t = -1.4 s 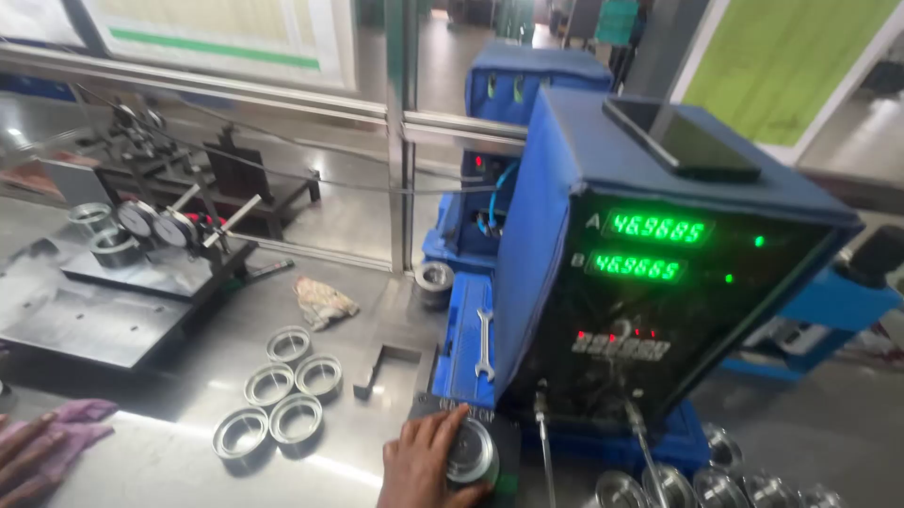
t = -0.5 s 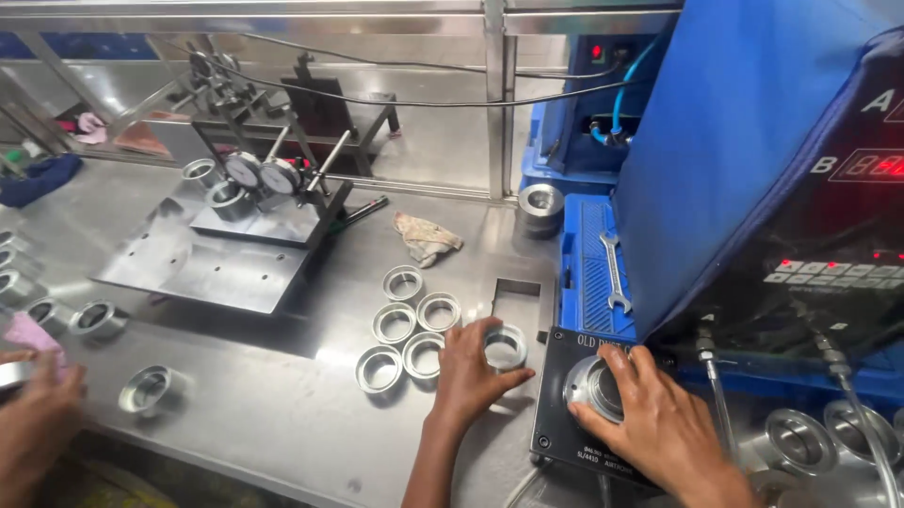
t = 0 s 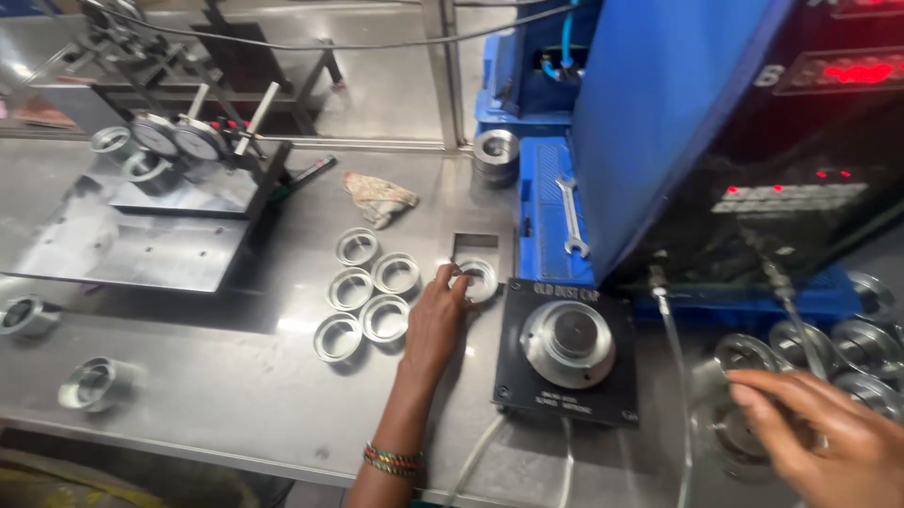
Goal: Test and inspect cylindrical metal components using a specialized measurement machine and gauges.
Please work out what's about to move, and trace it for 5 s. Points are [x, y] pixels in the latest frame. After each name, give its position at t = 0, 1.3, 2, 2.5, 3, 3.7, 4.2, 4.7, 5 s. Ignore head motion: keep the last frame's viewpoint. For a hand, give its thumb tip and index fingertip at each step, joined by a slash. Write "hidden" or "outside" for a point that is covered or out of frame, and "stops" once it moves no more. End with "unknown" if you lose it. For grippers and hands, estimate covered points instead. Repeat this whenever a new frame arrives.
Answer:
cylindrical metal cap: [475, 279] [482, 290] [410, 346] stops
cylindrical metal cap: [572, 336] [572, 336] [572, 336] [576, 332] [566, 327] [508, 233] [491, 305] [482, 264] [487, 252]
cylindrical metal cap: hidden [777, 444] [747, 438] [736, 424] outside [690, 334] [574, 324] [583, 333] [583, 333]
left hand: [481, 310]/[469, 282] [485, 307]/[480, 302] [454, 339]/[460, 296] [547, 354]/[549, 316] [594, 363]/[574, 278] [556, 280]/[498, 203] [510, 336]/[490, 275] [485, 290]/[491, 281] [489, 278]/[495, 262]
right hand: [741, 395]/[741, 367] [747, 464]/[784, 411] [732, 463]/[740, 389] [701, 418]/[755, 390] outside [649, 348]/[682, 300] [550, 349]/[589, 281] [902, 395]/outside [837, 431]/[858, 394]

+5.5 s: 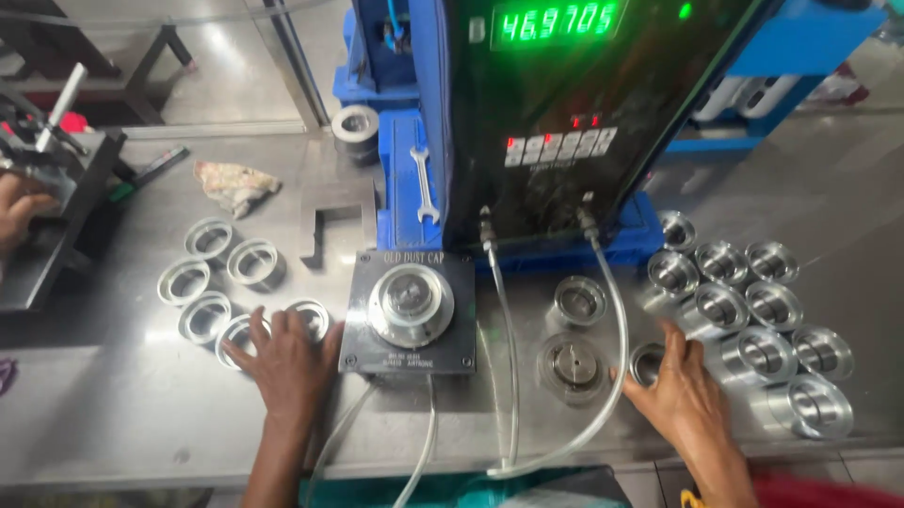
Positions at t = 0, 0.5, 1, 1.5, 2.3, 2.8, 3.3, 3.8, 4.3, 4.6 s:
cylindrical metal cap: [305, 322] [216, 327] stops
cylindrical metal cap: [410, 295] [410, 295] [410, 295] [419, 308] [332, 288] [330, 254] [327, 310] [233, 360] stops
cylindrical metal cap: [650, 364] [567, 392] [560, 360] [605, 363] [399, 293] [392, 312] [412, 314] stops
cylindrical metal cap: hidden hidden hidden hidden hidden hidden hidden [771, 417] [627, 392] [578, 388]
left hand: [339, 332]/[303, 326] [303, 337]/[304, 312] [318, 303]/[312, 286] [447, 337]/[404, 261] [353, 310]/[324, 261] [320, 286]/[329, 269] [328, 351]/[322, 325] [302, 362]/[292, 317] [306, 345]/[303, 321] [306, 342]/[306, 320]
right hand: [612, 375]/[661, 329] [551, 407]/[570, 354] [550, 396]/[552, 330] [578, 380]/[607, 334] [361, 327]/[374, 265] [355, 337]/[387, 271] [682, 382]/[697, 366] [721, 416]/[805, 405] [603, 404]/[634, 352] [556, 416]/[566, 353]

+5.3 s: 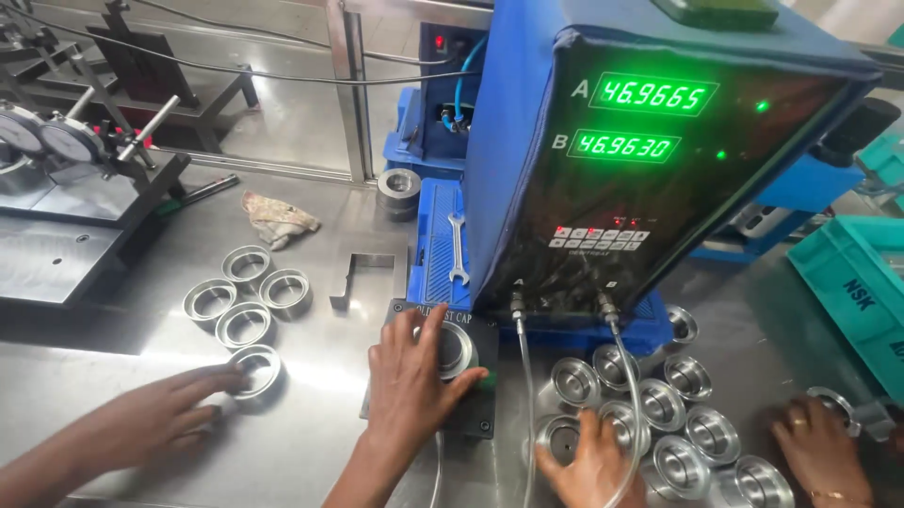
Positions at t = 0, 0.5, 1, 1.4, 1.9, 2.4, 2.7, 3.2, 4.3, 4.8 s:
cylindrical metal cap: [446, 350] [453, 353] [443, 328] [342, 320] [375, 304] [374, 287] [337, 348] [286, 347] stops
cylindrical metal cap: [562, 440] [588, 458] [612, 419] [436, 349] [445, 356] [445, 356] [445, 356] [445, 356] [445, 350] [455, 344]
cylindrical metal cap: hidden hidden hidden hidden hidden [692, 468] [692, 468] [654, 503] [561, 435] [636, 469]
left hand: [483, 377]/[441, 301] [476, 388]/[438, 313] [463, 371]/[441, 282] [367, 341]/[334, 285] [380, 337]/[375, 320] [379, 318]/[378, 303] [355, 368]/[343, 345] [323, 372]/[334, 337] [414, 353]/[406, 330] [485, 382]/[437, 299]
right hand: [536, 457]/[577, 408] [569, 471]/[617, 434] [574, 439]/[617, 379] [404, 376]/[429, 309] [536, 420]/[552, 364] [766, 476]/[775, 459] [679, 499]/[708, 473] outside/[656, 460] [774, 429]/[761, 398] [822, 375]/[796, 346]

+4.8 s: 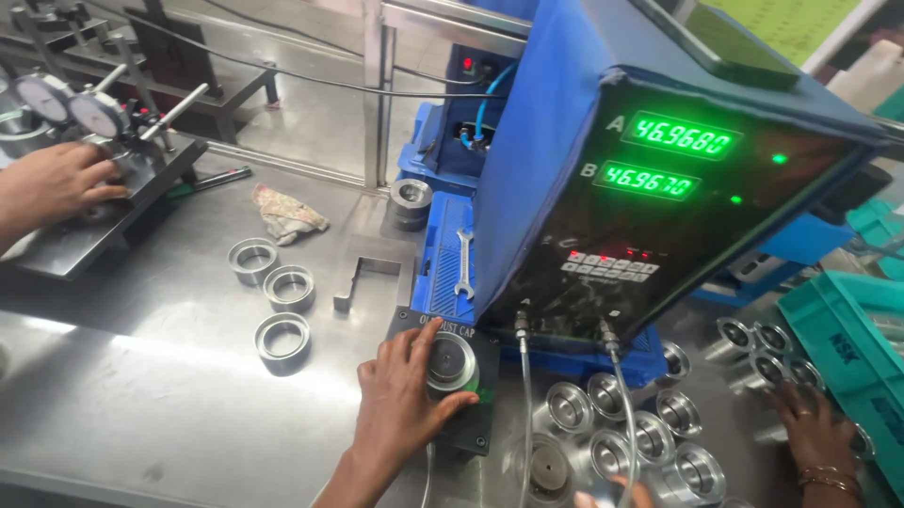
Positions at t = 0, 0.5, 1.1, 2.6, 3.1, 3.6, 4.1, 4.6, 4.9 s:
cylindrical metal cap: [446, 360] [437, 371] [335, 304] [312, 355] [234, 334] stops
cylindrical metal cap: [607, 501] [694, 456] [431, 373] [430, 367] [430, 367] [430, 367] [435, 372] [436, 359] [335, 304]
cylindrical metal cap: hidden hidden hidden [614, 500] [536, 474] [542, 463] [540, 471] [609, 440] [425, 368]
left hand: [474, 399]/[434, 313] [448, 412]/[429, 315] [362, 341]/[327, 276] [335, 379]/[309, 370] [319, 353]/[322, 322] [377, 363]/[382, 340] [457, 404]/[429, 340] [449, 403]/[442, 321] [361, 329]/[327, 277]
right hand: [792, 421]/[769, 391] [674, 443]/[690, 424] [396, 394]/[428, 334] outside/[628, 478] [523, 505]/[534, 437] [522, 494]/[542, 428] [516, 475]/[558, 438] [583, 446]/[608, 402] [393, 387]/[419, 331]

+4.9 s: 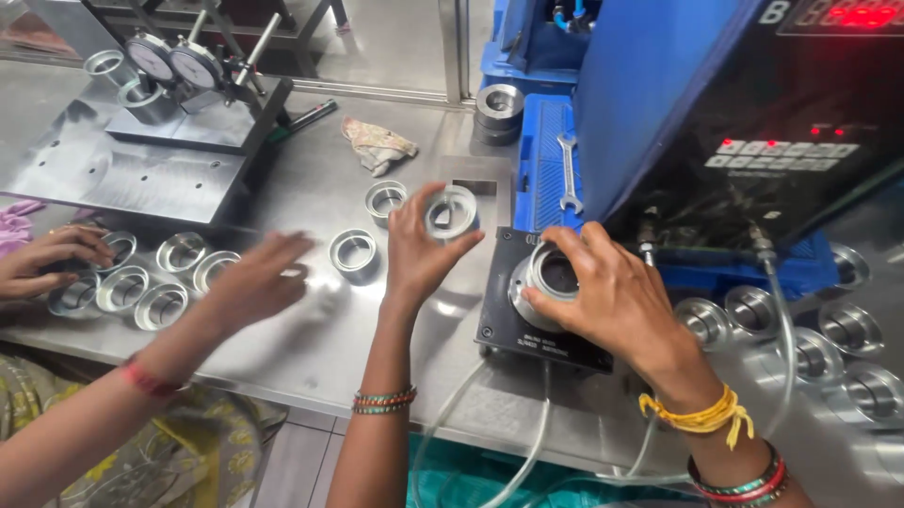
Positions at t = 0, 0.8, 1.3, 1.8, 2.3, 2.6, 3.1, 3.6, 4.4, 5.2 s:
cylindrical metal cap: [451, 212] [474, 200] [457, 253] [423, 245] [423, 245] hidden hidden hidden hidden hidden
cylindrical metal cap: [557, 272] [563, 273] [563, 273] [563, 273] [563, 273] [563, 273] [573, 278] [575, 276] [575, 273] [477, 243]
cylindrical metal cap: hidden hidden [887, 386] [777, 389] [691, 373] [688, 372] [676, 364] [663, 364] [761, 409] [559, 261]
left hand: [480, 236]/[439, 184] [467, 232]/[476, 218] [459, 272]/[452, 249] [462, 262]/[471, 230] [480, 272]/[489, 252] [528, 275]/[524, 255] [600, 302]/[573, 231] [603, 306]/[577, 236] [595, 312]/[575, 226] [492, 270]/[480, 223]
right hand: [529, 293]/[550, 233] [736, 424]/[739, 367] [805, 396]/[841, 362] [739, 394]/[792, 366] [657, 401]/[690, 327] [659, 392]/[692, 340] [641, 359]/[695, 338] [647, 380]/[668, 333] [760, 404]/[774, 387] [529, 284]/[550, 223]

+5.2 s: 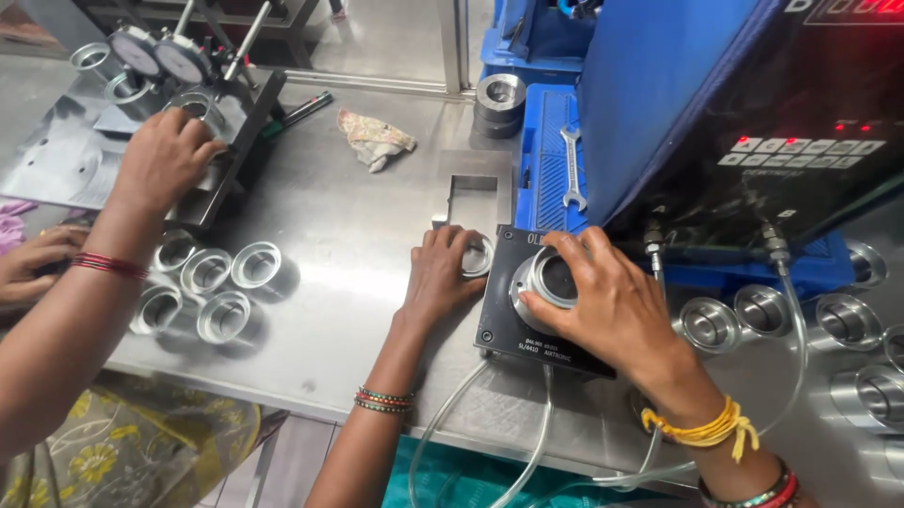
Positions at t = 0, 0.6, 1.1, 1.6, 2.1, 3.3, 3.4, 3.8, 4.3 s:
cylindrical metal cap: [473, 254] [474, 202] [411, 224] [348, 245] stops
cylindrical metal cap: [557, 277] [554, 283] [558, 288] [558, 288] [557, 279] [573, 276] [570, 267] [457, 229] [470, 212]
cylindrical metal cap: hidden [858, 325] [858, 325] [768, 399] [678, 383] [738, 395] [781, 401] [768, 342] [550, 279]
left hand: [488, 281]/[476, 234] [477, 234]/[478, 216] [428, 273]/[425, 243] [452, 264]/[454, 232] [540, 284]/[524, 248] [596, 314]/[569, 225] [596, 303]/[563, 215] [485, 249]/[453, 213] [472, 243]/[476, 229]
right hand: [525, 301]/[547, 238] [520, 301]/[554, 248] [806, 361]/[818, 330] [732, 400]/[777, 365] [639, 396]/[686, 344] [707, 400]/[748, 369] [748, 397]/[791, 373] [726, 349]/[770, 303] [520, 305]/[552, 233]

